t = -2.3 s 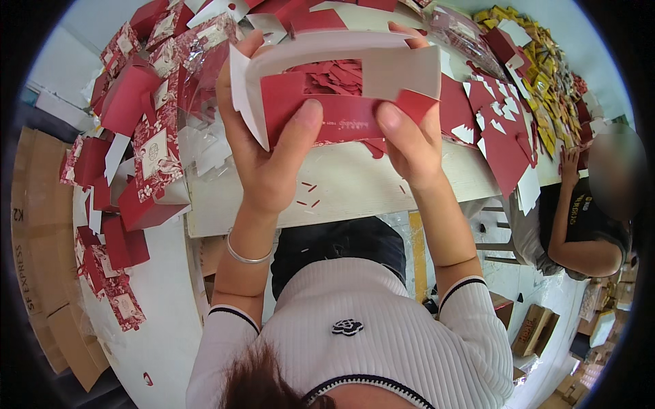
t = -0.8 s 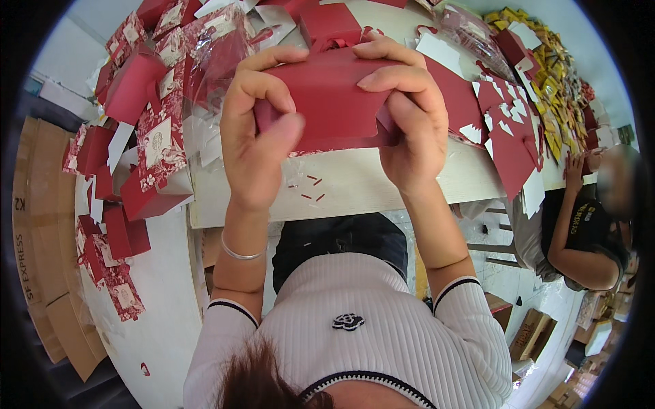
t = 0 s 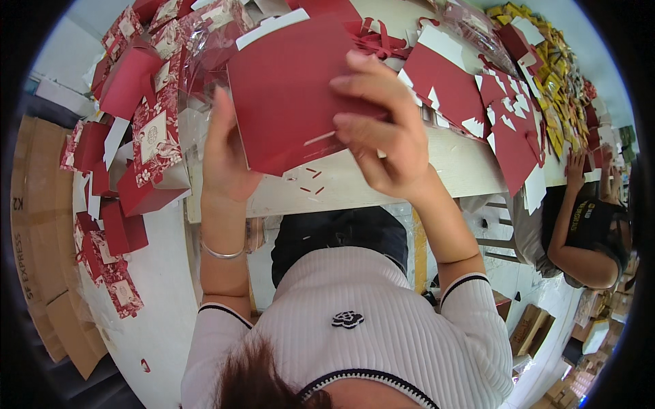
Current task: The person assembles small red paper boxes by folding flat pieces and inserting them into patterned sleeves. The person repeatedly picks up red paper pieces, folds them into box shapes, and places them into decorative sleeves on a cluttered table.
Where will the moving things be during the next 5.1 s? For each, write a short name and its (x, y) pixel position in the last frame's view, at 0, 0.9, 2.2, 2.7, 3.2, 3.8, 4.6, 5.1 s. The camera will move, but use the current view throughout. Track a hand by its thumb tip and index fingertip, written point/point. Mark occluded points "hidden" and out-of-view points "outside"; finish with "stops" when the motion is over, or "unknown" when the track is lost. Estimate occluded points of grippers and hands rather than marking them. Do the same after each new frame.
red floral gift box: (297, 94) (329, 128) (306, 142) (320, 148) stops
red paper handle strip: hidden hidden (380, 126) (406, 120) (355, 189) (353, 167) (354, 164) (365, 159)
left hand: (227, 92)/(268, 68) (308, 149)/(310, 133) (284, 151)/(293, 145) (284, 160)/(293, 185) (306, 135)/(340, 139) (358, 180)/(343, 155) (349, 169)/(358, 152) (342, 166)/(348, 156)
right hand: (343, 133)/(338, 120) (373, 126)/(370, 88) (370, 130)/(377, 119) (415, 133)/(416, 122) (365, 204)/(340, 189) (387, 182)/(370, 193) (361, 174)/(360, 171) (364, 187)/(381, 155)

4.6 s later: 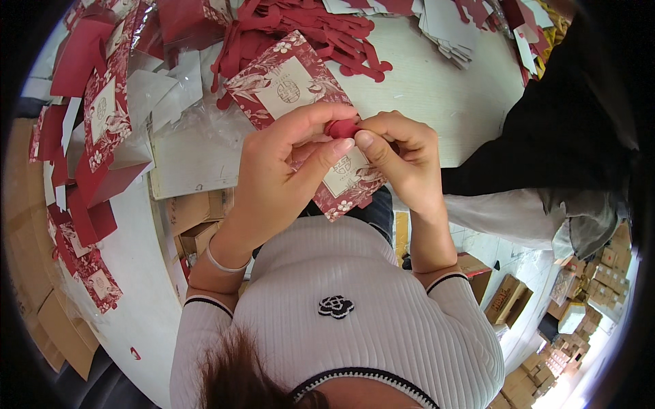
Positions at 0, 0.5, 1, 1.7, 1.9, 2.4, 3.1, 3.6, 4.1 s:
red floral gift box: (302, 102) (302, 102) (302, 102) (297, 125) (297, 128) (296, 125) (300, 117) (298, 121) (296, 122)
red paper handle strip: (345, 128) (360, 124) (339, 147) (307, 123) (301, 123) (295, 121) (303, 94) (301, 103) (291, 91)
left hand: (339, 134)/(350, 112) (330, 131)/(338, 117) (321, 150)/(314, 158) (313, 152)/(315, 140) (311, 151)/(312, 140) (288, 149)/(300, 128) (292, 125)/(304, 117) (284, 125)/(305, 120) (298, 135)/(304, 128)
right hand: (353, 140)/(351, 136) (358, 157)/(382, 118) (354, 148)/(348, 134) (335, 127)/(323, 121) (335, 127)/(322, 122) (327, 113)/(314, 109) (305, 102)/(300, 98) (307, 106)/(297, 100) (308, 88)/(288, 82)

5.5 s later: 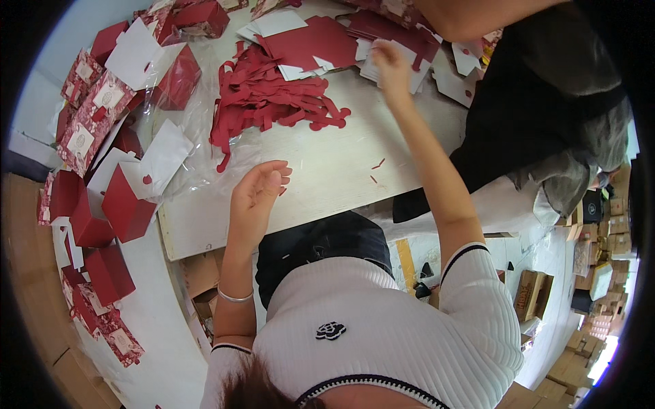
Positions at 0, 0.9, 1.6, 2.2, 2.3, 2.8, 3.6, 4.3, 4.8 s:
red floral gift box: (307, 43) (314, 48) (340, 91) (306, 142) (326, 157) (321, 154) (276, 145) (273, 147) (283, 153)
left hand: (276, 170)/(287, 164) (297, 169)/(302, 157) (286, 122)/(254, 80) (307, 189)/(258, 132) (311, 197)/(282, 134) (304, 231)/(304, 157) (289, 188)/(280, 145) (265, 187)/(270, 138) (245, 191)/(272, 151)
right hand: (372, 52)/(382, 39) (348, 75)/(343, 51) (407, 95)/(416, 86) (433, 155)/(373, 35) (395, 145)/(364, 40) (358, 163)/(366, 94) (299, 209)/(301, 132) (308, 177)/(331, 116) (322, 184)/(302, 151)

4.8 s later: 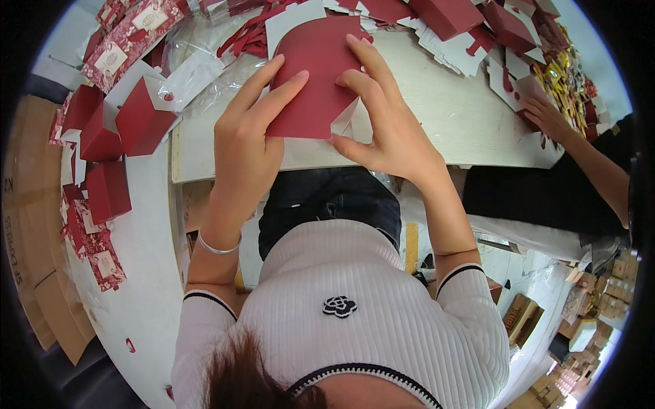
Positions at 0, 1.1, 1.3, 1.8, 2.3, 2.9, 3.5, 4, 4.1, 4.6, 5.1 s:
red floral gift box: (317, 77) (319, 25) (323, 12) (329, 105) (331, 112) (328, 109) (319, 104) (319, 107) (322, 114) (337, 112) (284, 117)
left hand: (266, 113)/(306, 74) (336, 90)/outside (281, 53)/outside (302, 121)/(272, 73) (313, 123)/(301, 72) (306, 134)/(311, 138) (308, 111)/(310, 94) (299, 132)/(295, 100) (275, 131)/(267, 100) (320, 164)/(250, 103) (188, 107)/(257, 82)
right hand: (350, 124)/(338, 81) (443, 89)/outside (352, 43)/outside (352, 115)/(376, 52) (367, 118)/(364, 78) (368, 104)/(362, 104) (343, 114)/(334, 87) (349, 131)/(342, 110) (360, 135)/(352, 118) (382, 143)/(387, 70) (337, 106)/(324, 91)

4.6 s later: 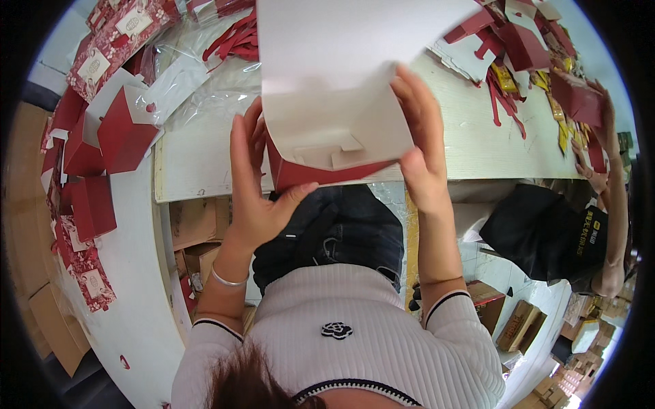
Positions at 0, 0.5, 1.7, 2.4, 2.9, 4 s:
red floral gift box: (338, 123) (272, 129) (280, 109) (281, 106) (281, 106) (266, 118)
red paper handle strip: hidden (436, 115) (427, 144) (318, 176) (322, 179) (302, 108)
left hand: (317, 184)/(233, 112) (164, 118)/(241, 87) (269, 126)/(276, 114) (302, 173)/(304, 147) (311, 178)/(312, 161) (298, 139)/(298, 130)
right hand: (395, 163)/(398, 71) (338, 115)/(322, 97) (440, 157)/(433, 141) (339, 205)/(339, 200) (324, 194)/(325, 166) (317, 113)/(307, 103)

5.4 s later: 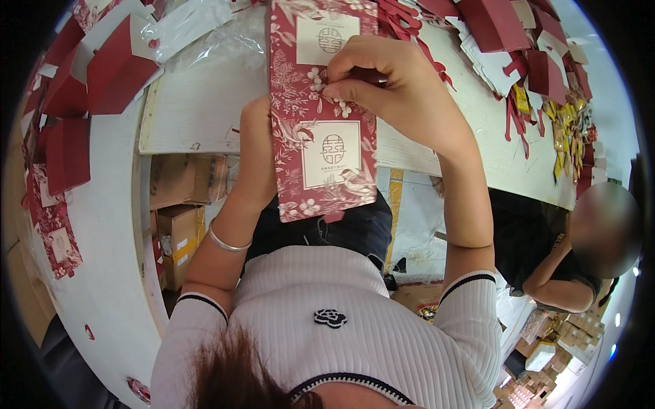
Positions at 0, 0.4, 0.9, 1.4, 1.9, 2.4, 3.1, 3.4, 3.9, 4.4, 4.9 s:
red floral gift box: (323, 102) (324, 94) (352, 73) (441, 120) (565, 149) (569, 133) stops
red paper handle strip: (360, 76) (347, 57) (337, 37) (325, 35) hidden hidden hidden hidden hidden hidden hidden
red floral gift box: hidden hidden hidden outside outside outside outside outside (341, 72) (341, 85) (380, 109)
left hand: (300, 101)/(318, 100) (280, 92)/(312, 92) (289, 75)/(267, 37) (226, 3)/outside (292, 56)/(303, 48) unknown
right hand: (338, 91)/(336, 80) (331, 71)/(319, 54) (335, 46)/(331, 30) (438, 241)/(439, 26) (579, 178)/(570, 157) (468, 63)/(473, 45) (442, 18)/(439, 11) (502, 17)/outside (365, 112)/(385, 56) (371, 92)/(396, 87) (386, 57)/(396, 71)

